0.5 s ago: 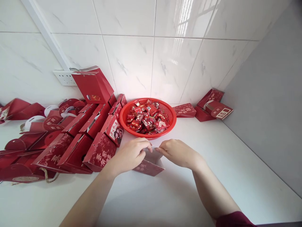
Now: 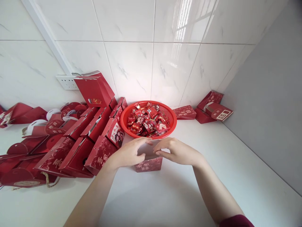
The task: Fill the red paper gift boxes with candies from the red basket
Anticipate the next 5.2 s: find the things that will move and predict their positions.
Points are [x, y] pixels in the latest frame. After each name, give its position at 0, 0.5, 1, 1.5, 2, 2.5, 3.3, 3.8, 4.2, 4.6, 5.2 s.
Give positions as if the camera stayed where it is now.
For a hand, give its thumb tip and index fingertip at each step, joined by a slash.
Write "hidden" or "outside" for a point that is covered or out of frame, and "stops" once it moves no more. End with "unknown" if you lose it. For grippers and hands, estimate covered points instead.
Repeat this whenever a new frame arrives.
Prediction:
red and gold candy packet: hidden hidden [134, 127] [134, 127] [139, 121] [154, 140] [146, 156] stops
left hand: [143, 155]/[154, 144] [144, 158]/[152, 148] [148, 160]/[153, 148] [150, 162]/[154, 147] [150, 162]/[155, 146] [150, 160]/[157, 142] [149, 162]/[155, 145] [150, 162]/[155, 145] [150, 163]/[156, 145] [151, 165]/[155, 146] [150, 166]/[155, 146]
right hand: [158, 153]/[154, 158] [144, 136]/[142, 141] [145, 125]/[139, 126] [141, 132]/[133, 119] [137, 119]/[137, 120] [152, 129]/[154, 132] [150, 135]/[148, 138] [144, 138]/[144, 131] [148, 131]/[142, 128] [145, 131]/[141, 129] [146, 129]/[147, 123]

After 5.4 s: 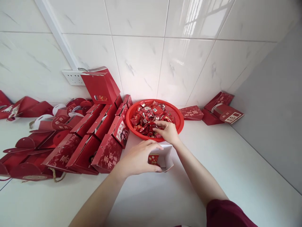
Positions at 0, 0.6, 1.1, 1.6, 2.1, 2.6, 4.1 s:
small dark red wrapped candy: [156, 128] [164, 159] stops
left hand: [161, 172]/[165, 150] [161, 164]/[166, 146] [161, 165]/[165, 149] [161, 161]/[164, 149] stops
right hand: [153, 129]/[153, 123] [170, 148]/[162, 144] [165, 129]/[159, 132] [159, 140]/[161, 138] [157, 139]/[160, 137] [154, 136]/[150, 132] [152, 128]/[150, 128]

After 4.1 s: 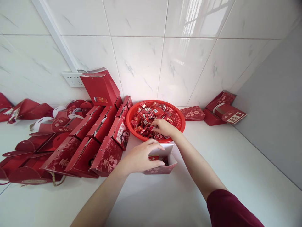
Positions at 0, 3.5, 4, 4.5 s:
left hand: [164, 164]/[167, 151] [166, 172]/[168, 153] [166, 171]/[169, 152] [167, 165]/[169, 153]

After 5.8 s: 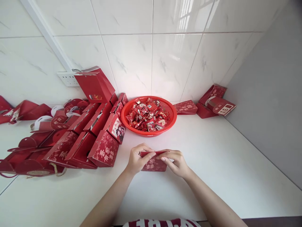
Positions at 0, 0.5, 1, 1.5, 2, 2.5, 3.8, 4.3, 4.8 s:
red floral paper gift box: [154, 161] [153, 168] [150, 171] [134, 169] [106, 126] [82, 89] [87, 94] stops
left hand: [153, 154]/[152, 153] [150, 160]/[153, 163] [143, 167]/[149, 165] [119, 168]/[127, 163] unknown
right hand: [162, 158]/[156, 159] [162, 165]/[157, 167] [160, 169]/[154, 170] [165, 166]/[157, 161] [162, 161]/[155, 159] [160, 159]/[155, 158] [159, 160]/[154, 160] [159, 160]/[152, 160] [169, 146]/[167, 136]

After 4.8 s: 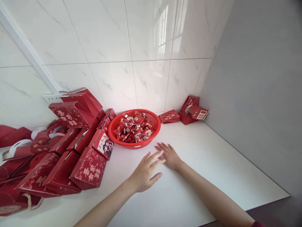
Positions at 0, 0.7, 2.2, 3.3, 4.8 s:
red floral paper gift box: [169, 117] [169, 117] [153, 156] [139, 171] [135, 165]
left hand: [160, 173]/[166, 158] [155, 172]/[159, 159] [134, 162]/[134, 150] [136, 171]/[134, 160] [136, 166]/[141, 159]
right hand: [158, 156]/[156, 146] [169, 126]/[170, 123] [168, 144]/[168, 146] [147, 166]/[143, 157] [142, 162]/[139, 166]

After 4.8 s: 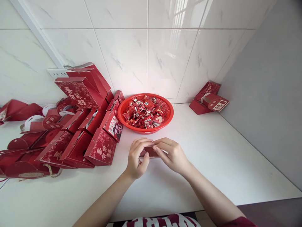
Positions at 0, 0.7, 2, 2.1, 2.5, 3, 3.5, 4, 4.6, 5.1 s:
red floral paper gift box: [150, 151] [151, 145] [147, 142] [145, 141] [145, 144] stops
red candy packet with white edges: hidden hidden hidden hidden hidden [145, 125] [141, 122] [147, 130] [147, 138] [147, 144]
left hand: [148, 152]/[154, 145] [138, 139]/[152, 134] [136, 141]/[151, 132] [134, 141]/[149, 132] [136, 143]/[149, 134] [138, 144]/[149, 133] [140, 146]/[149, 134] [141, 145]/[151, 134] [141, 144]/[150, 133] [142, 147]/[151, 135]
right hand: [156, 148]/[153, 152] [164, 139]/[150, 133] [148, 124]/[149, 120] [148, 125]/[149, 122] [150, 132]/[151, 128] [141, 126]/[146, 130] [141, 123]/[142, 123] [147, 127]/[145, 131] [142, 133]/[146, 139] [155, 123]/[154, 126]

